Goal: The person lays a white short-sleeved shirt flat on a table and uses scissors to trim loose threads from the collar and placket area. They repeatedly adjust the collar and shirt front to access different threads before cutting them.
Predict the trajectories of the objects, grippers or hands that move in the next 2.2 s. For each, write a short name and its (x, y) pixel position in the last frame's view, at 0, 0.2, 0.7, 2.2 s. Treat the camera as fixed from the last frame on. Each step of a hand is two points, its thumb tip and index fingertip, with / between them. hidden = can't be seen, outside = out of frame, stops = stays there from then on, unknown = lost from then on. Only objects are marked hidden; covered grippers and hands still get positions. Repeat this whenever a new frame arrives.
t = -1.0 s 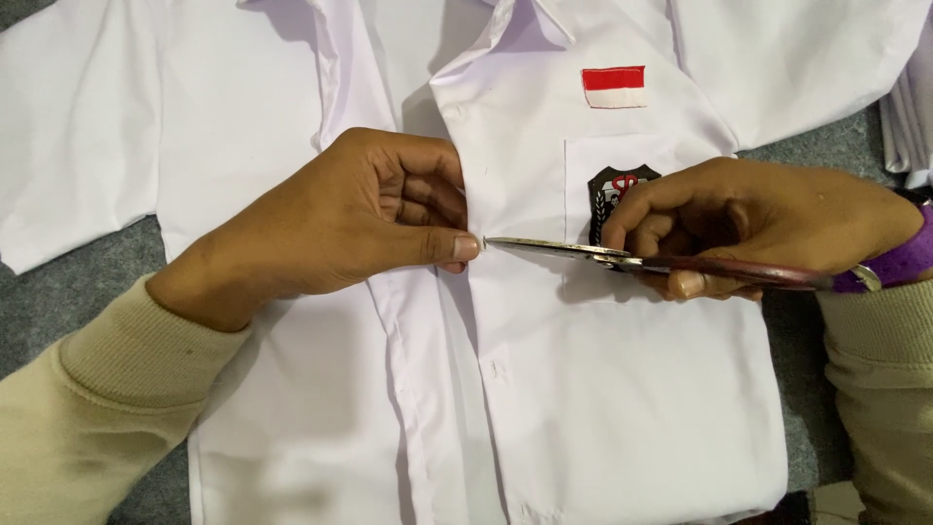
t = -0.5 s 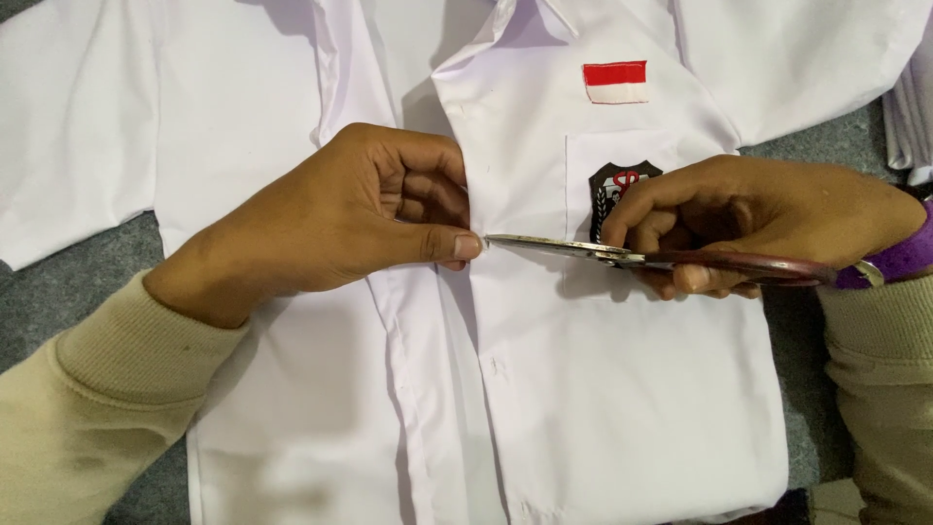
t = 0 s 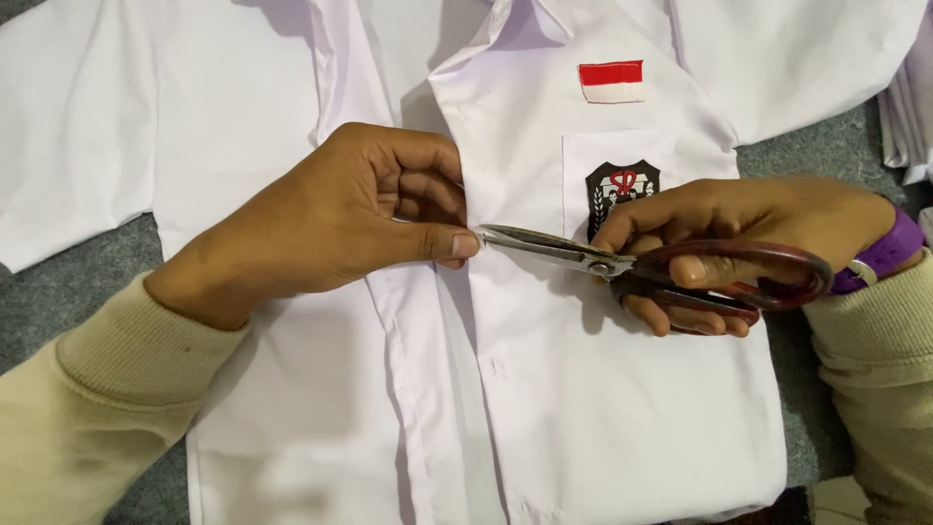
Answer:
scissors with dark red handles: (630, 270) (615, 274) (611, 279) (601, 283)
right hand: (670, 271)/(598, 285) (664, 278)/(585, 281) (659, 284)/(570, 309) (645, 299)/(577, 323)

